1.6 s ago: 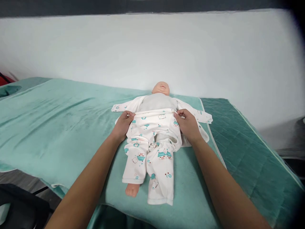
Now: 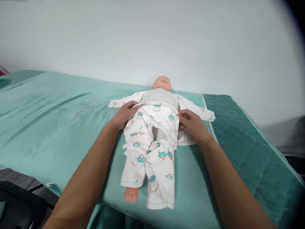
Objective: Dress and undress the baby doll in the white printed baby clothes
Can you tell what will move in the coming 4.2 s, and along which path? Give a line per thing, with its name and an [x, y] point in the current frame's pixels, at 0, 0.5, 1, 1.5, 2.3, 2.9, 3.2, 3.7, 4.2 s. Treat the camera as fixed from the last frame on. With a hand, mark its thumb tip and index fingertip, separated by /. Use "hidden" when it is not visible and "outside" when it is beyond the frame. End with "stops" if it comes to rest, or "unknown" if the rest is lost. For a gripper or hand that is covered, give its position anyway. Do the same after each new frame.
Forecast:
right hand: [176, 115]/[178, 117] [176, 121]/[177, 121] [176, 120]/[179, 120] [174, 123]/[177, 119] [172, 124]/[175, 118] [175, 122]/[177, 115] [176, 120]/[176, 114] [177, 117]/[175, 113] [175, 119]/[177, 114]

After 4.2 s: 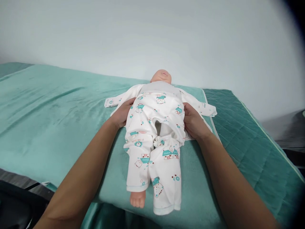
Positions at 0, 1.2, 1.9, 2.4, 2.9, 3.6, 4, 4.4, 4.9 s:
left hand: [144, 107]/[145, 100] [148, 115]/[150, 105] unknown

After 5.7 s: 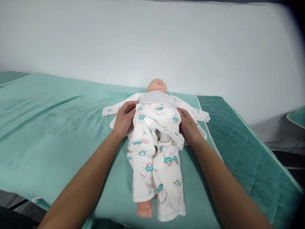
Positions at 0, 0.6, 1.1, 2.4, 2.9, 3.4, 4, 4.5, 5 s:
left hand: [140, 108]/[139, 103] [143, 98]/[144, 100] [156, 107]/[152, 106] [149, 96]/[145, 97] [138, 97]/[137, 100] [141, 100]/[142, 102] [140, 95]/[140, 97] [140, 102]/[145, 98] [129, 130]/[131, 131]
right hand: [178, 110]/[174, 110] [175, 109]/[172, 108] [173, 110]/[170, 107] [168, 98]/[168, 102] [169, 99]/[169, 102] [167, 100]/[167, 103] [168, 96]/[169, 100] [172, 100]/[169, 97] [162, 127]/[154, 124]

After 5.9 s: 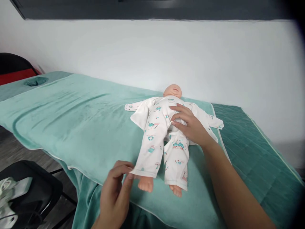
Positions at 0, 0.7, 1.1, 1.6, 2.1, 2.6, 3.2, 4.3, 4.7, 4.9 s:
left hand: [131, 175]/[133, 171] [138, 183]/[149, 172] [130, 177]/[133, 172] [137, 184]/[141, 177] [177, 199]/[185, 187] [178, 183]/[182, 183] [171, 197]/[179, 193] [152, 117]/[148, 125] [153, 117]/[151, 122] [153, 119]/[150, 122]
right hand: [174, 122]/[172, 122] [173, 123]/[170, 124] [175, 122]/[172, 123] [174, 122]/[170, 122] [173, 118]/[170, 111] [184, 110]/[178, 106] [176, 116]/[183, 119] [180, 114]/[174, 109] [177, 114]/[171, 108] [176, 115]/[169, 110]

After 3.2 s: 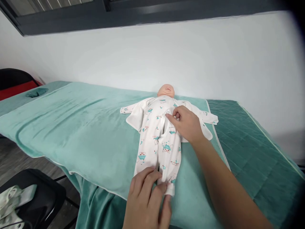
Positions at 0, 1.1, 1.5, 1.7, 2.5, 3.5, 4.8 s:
left hand: [162, 195]/[169, 190] [144, 119]/[142, 126] [145, 119]/[144, 124] [145, 120]/[143, 124] [143, 120]/[141, 125] [143, 120]/[140, 128] [128, 183]/[132, 181]
right hand: [167, 115]/[174, 118] [170, 113]/[165, 109] [167, 114]/[162, 108] [167, 115]/[161, 111] [167, 117]/[161, 113] [167, 122]/[158, 120] [149, 191]/[142, 185]

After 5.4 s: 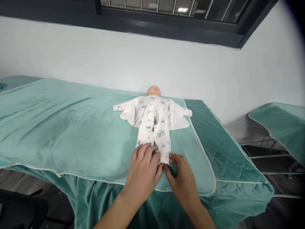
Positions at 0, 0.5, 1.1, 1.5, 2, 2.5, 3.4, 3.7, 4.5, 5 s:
left hand: [159, 162]/[161, 156] [153, 166]/[156, 164] [157, 127]/[154, 127] [152, 126]/[153, 122] [148, 95]/[149, 95] [147, 96]/[145, 98] [144, 97]/[146, 97] [138, 102]/[142, 101] [143, 127]/[144, 130] [149, 125]/[151, 118]
right hand: [168, 165]/[169, 155] [173, 172]/[166, 166] [169, 174]/[164, 164] [169, 175]/[163, 167] [161, 97]/[160, 96] [158, 97]/[158, 102] [161, 98]/[161, 100] [164, 100]/[163, 98] [166, 130]/[163, 131] [165, 130]/[163, 128]

